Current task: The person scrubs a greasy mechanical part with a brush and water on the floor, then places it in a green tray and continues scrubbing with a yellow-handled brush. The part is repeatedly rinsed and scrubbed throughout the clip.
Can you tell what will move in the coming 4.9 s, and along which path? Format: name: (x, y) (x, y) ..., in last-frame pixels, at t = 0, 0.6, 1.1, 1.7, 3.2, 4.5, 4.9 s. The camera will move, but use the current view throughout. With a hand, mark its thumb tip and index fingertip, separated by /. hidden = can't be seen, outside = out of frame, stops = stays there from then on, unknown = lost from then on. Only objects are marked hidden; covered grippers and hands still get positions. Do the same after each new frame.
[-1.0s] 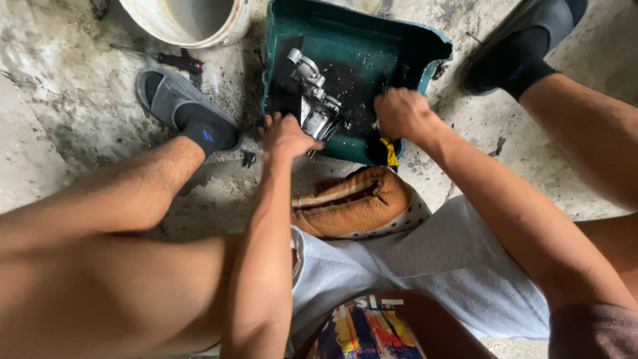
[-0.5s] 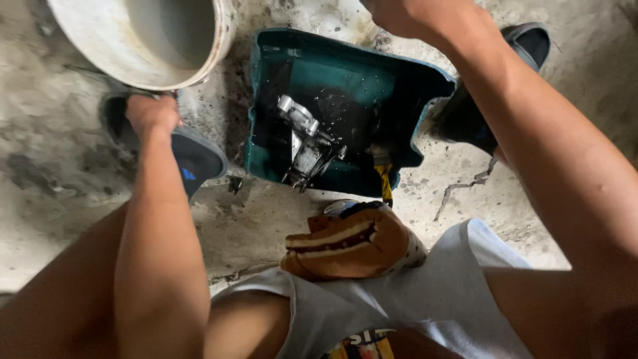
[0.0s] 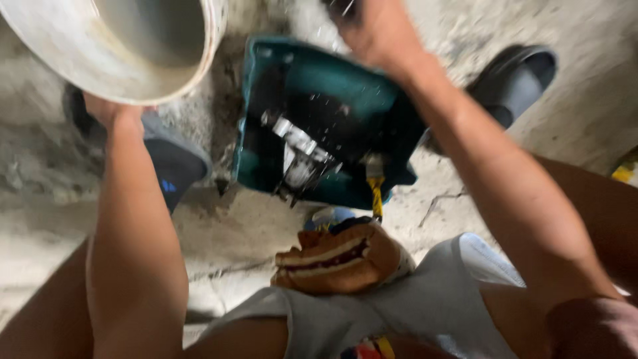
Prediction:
silver metal engine part: (299, 156) (299, 156) (294, 123) (302, 118) (326, 114) (295, 102) (298, 97)
screwdriver with red and black handle: (159, 110) (228, 153) (395, 130) (363, 187) (372, 225) (351, 219) (356, 213)
left hand: (126, 65)/(121, 67) (258, 139)/(243, 144) (305, 139)/(271, 126) (307, 123)/(277, 112) (328, 120)/(309, 118) (296, 106)/(276, 109) (299, 109)/(275, 110)
right hand: (330, 7)/outside (263, 115)/(264, 99) (379, 120)/(390, 103) (364, 192)/(369, 156) (371, 219)/(367, 197) (342, 208)/(343, 182) (342, 210)/(340, 192)

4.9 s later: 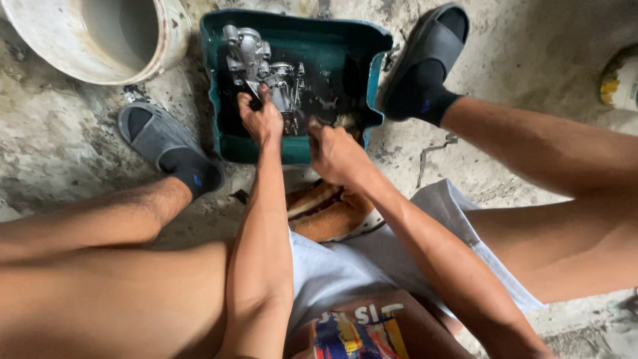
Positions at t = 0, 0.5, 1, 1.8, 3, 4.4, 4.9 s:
silver metal engine part: (263, 74) (271, 75) (275, 73) (282, 65) (292, 63) stops
left hand: (263, 79)/(247, 90) (258, 77)/(244, 89) (259, 77)/(245, 88) (259, 77)/(282, 79) (273, 81)/(274, 82) stops
right hand: (313, 149)/(310, 136) (318, 156)/(314, 133) (319, 149)/(314, 121) (318, 150)/(312, 135) (323, 153)/(321, 128) stops

